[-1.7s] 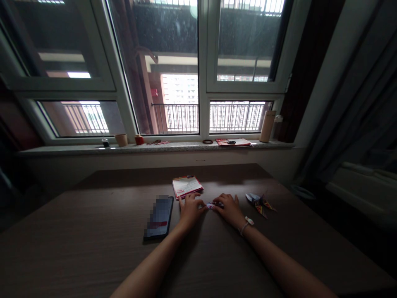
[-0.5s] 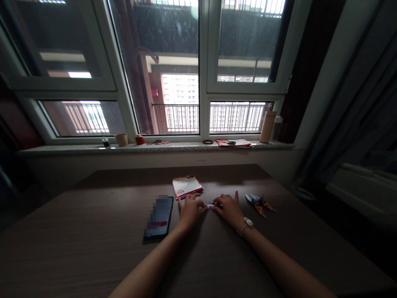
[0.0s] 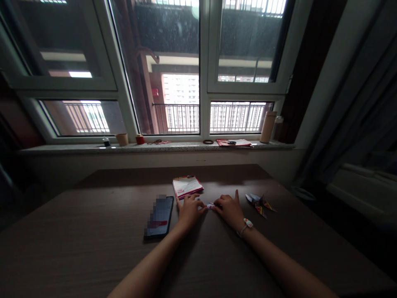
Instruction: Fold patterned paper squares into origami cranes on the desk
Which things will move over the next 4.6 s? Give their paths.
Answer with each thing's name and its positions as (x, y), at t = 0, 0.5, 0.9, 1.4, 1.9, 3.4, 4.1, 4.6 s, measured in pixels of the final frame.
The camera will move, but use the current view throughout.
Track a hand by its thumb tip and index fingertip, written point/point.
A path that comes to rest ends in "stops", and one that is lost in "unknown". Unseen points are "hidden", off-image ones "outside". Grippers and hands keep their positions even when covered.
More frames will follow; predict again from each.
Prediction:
left hand: (206, 208)/(205, 208) (206, 208)/(206, 208) (207, 207)/(207, 207) (207, 208)/(207, 207) stops

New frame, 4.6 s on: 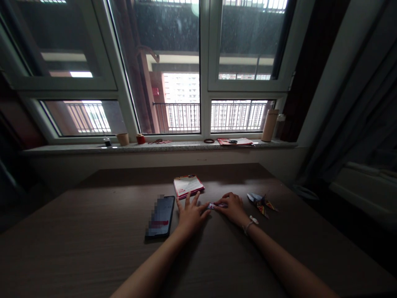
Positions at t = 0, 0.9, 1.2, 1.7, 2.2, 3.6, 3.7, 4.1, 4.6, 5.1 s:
left hand: (210, 211)/(210, 204) (211, 210)/(209, 206) (212, 210)/(209, 206) (213, 212)/(210, 205) (212, 210)/(210, 206) (203, 205)/(206, 199) (203, 205)/(206, 200) (206, 205)/(207, 202) (209, 209)/(207, 201) (209, 210)/(210, 207)
right hand: (215, 205)/(215, 203) (216, 207)/(216, 207) (216, 208)/(215, 206) (215, 208)/(215, 206) (215, 208)/(214, 206) (218, 205)/(217, 207) (217, 207)/(216, 208) (215, 206)/(214, 208) (218, 208)/(212, 210) (216, 212)/(212, 213)

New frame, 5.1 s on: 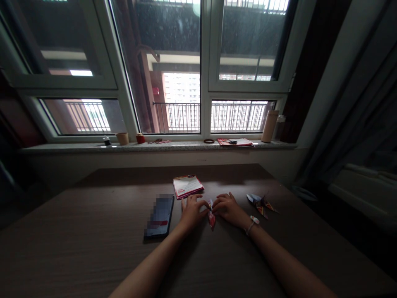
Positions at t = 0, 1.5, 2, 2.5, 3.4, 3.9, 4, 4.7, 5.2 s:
red and blue patterned folded paper: (212, 214) (212, 204) stops
right hand: (215, 212)/(210, 214) (215, 208)/(214, 209) (214, 206)/(214, 209) (214, 205)/(214, 209) (214, 207)/(215, 208) (214, 207)/(215, 203) (214, 207)/(215, 205) stops

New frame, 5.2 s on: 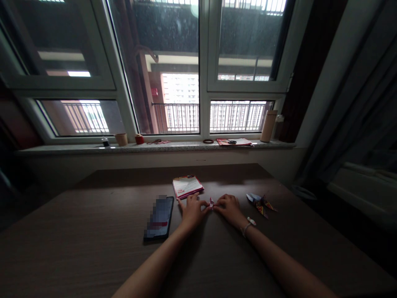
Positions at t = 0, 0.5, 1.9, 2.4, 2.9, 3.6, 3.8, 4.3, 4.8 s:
right hand: (214, 205)/(214, 207) (213, 206)/(214, 206) (213, 207)/(213, 201) (214, 206)/(212, 199) (215, 206)/(215, 201) (214, 204)/(214, 197) (213, 204)/(214, 206) stops

